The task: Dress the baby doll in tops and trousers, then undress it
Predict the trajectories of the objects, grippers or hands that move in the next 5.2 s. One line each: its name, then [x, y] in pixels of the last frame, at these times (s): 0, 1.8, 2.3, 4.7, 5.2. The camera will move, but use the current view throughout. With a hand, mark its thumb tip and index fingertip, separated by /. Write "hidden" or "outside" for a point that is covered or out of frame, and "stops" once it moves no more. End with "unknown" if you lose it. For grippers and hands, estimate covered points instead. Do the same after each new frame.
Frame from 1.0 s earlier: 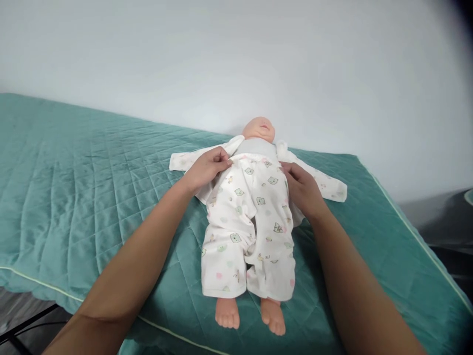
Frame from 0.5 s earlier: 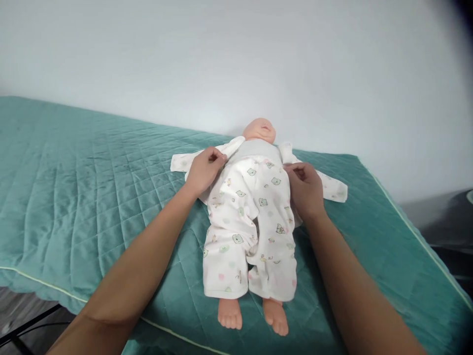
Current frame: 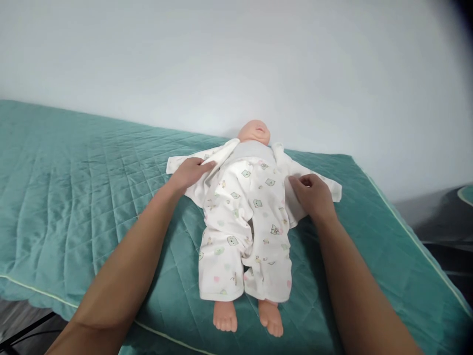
left hand: [214, 161]/[204, 171] [230, 185]/[227, 182] [233, 186]/[234, 181] [244, 168]/[241, 171] unknown
right hand: [289, 177]/[296, 184] [281, 186]/[282, 184] [284, 186]/[283, 186] [269, 186]/[266, 181] [270, 182]/[265, 178]

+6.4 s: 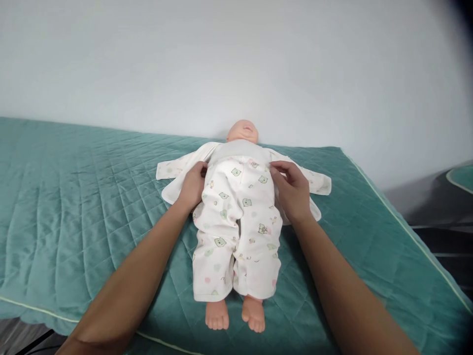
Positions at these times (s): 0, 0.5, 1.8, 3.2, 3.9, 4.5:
white patterned baby trousers: [238, 219] [238, 222] [240, 215] [244, 209] stops
left hand: [213, 172]/[214, 170] [218, 167]/[219, 163] [225, 148]/[219, 151] [223, 144]/[218, 145] [219, 158]/[228, 150] [215, 170]/[219, 156]
right hand: [274, 168]/[271, 164] [265, 171]/[265, 168] [259, 159]/[265, 169] [261, 145]/[265, 156] [259, 160]/[251, 153] [268, 174]/[266, 172]

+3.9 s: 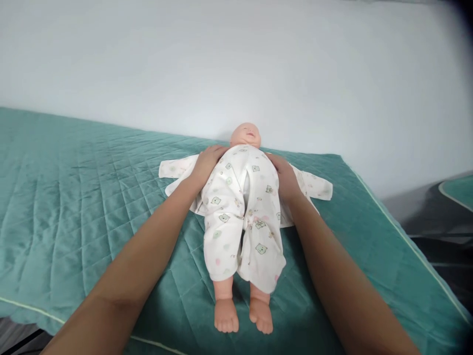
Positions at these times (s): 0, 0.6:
left hand: [223, 159]/[233, 152] [220, 171]/[223, 157]
right hand: [264, 163]/[256, 156] [272, 178]/[270, 176]

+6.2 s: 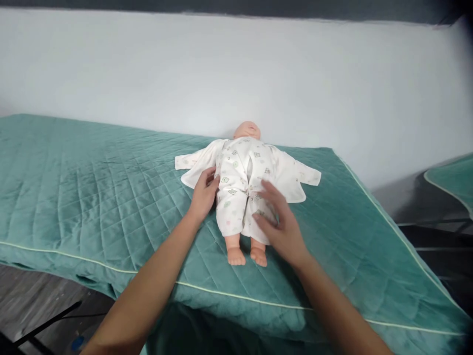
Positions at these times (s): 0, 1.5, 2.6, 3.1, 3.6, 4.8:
white patterned baby trousers: [244, 187] [246, 190] [252, 189] [255, 203] [252, 211] [250, 205]
left hand: [221, 176]/[219, 169] [217, 245]/[222, 242] [252, 236]/[253, 232] [251, 263]/[256, 266] [236, 260]/[235, 250] [247, 318]/[258, 309]
right hand: [257, 213]/[257, 193] [241, 245]/[237, 249] [271, 249]/[267, 252] [279, 273]/[273, 279] [287, 263]/[278, 261] [228, 320]/[212, 303]

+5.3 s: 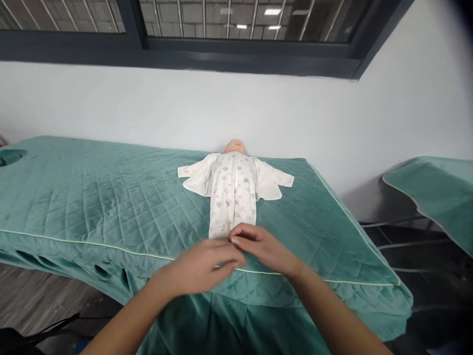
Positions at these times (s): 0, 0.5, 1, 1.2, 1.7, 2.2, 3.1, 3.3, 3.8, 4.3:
left hand: [235, 258]/[243, 267] [216, 200]/[220, 189] [224, 196]/[227, 185] [223, 196]/[227, 183] [215, 195]/[218, 191] [214, 200]/[219, 194] [194, 187]/[186, 182] [193, 186]/[184, 182] [191, 185]/[185, 183] [192, 184]/[190, 186]
right hand: [232, 238]/[232, 245] [252, 201]/[247, 199] [254, 200]/[253, 206] [259, 202]/[255, 206] [258, 203]/[254, 207] [259, 203]/[255, 208] [276, 191]/[284, 190] [274, 188]/[279, 192] [237, 185]/[239, 188] [250, 160]/[250, 164]

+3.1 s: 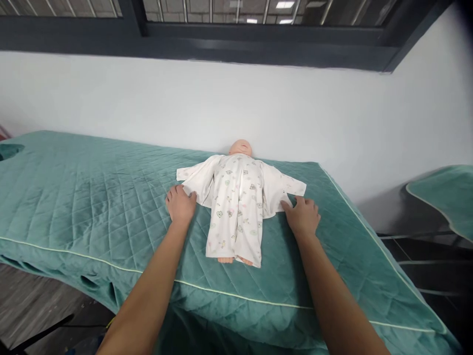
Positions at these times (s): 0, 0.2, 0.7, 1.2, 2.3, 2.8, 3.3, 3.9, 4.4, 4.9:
white long-sleeved baby top: [204, 178] [205, 179] [208, 180] [210, 180] [216, 177] [215, 178] [214, 174] [238, 184] [239, 190] [238, 190]
left hand: [193, 192]/[184, 186] [192, 191]/[183, 186] [190, 191]/[184, 187] [191, 189]/[189, 190] [207, 176]/[207, 174] [208, 179]/[212, 176] [201, 167]/[197, 168] [228, 156]/[230, 157] [238, 155]/[237, 158] [238, 149]/[239, 151]
right hand: [285, 201]/[295, 199] [283, 197]/[289, 202] [241, 195]/[243, 199] [257, 166]/[256, 170] [243, 152]/[246, 160] [227, 168]/[228, 162] [244, 160]/[246, 156] [245, 161]/[245, 157] [243, 161]/[243, 156] [244, 160]/[243, 153]

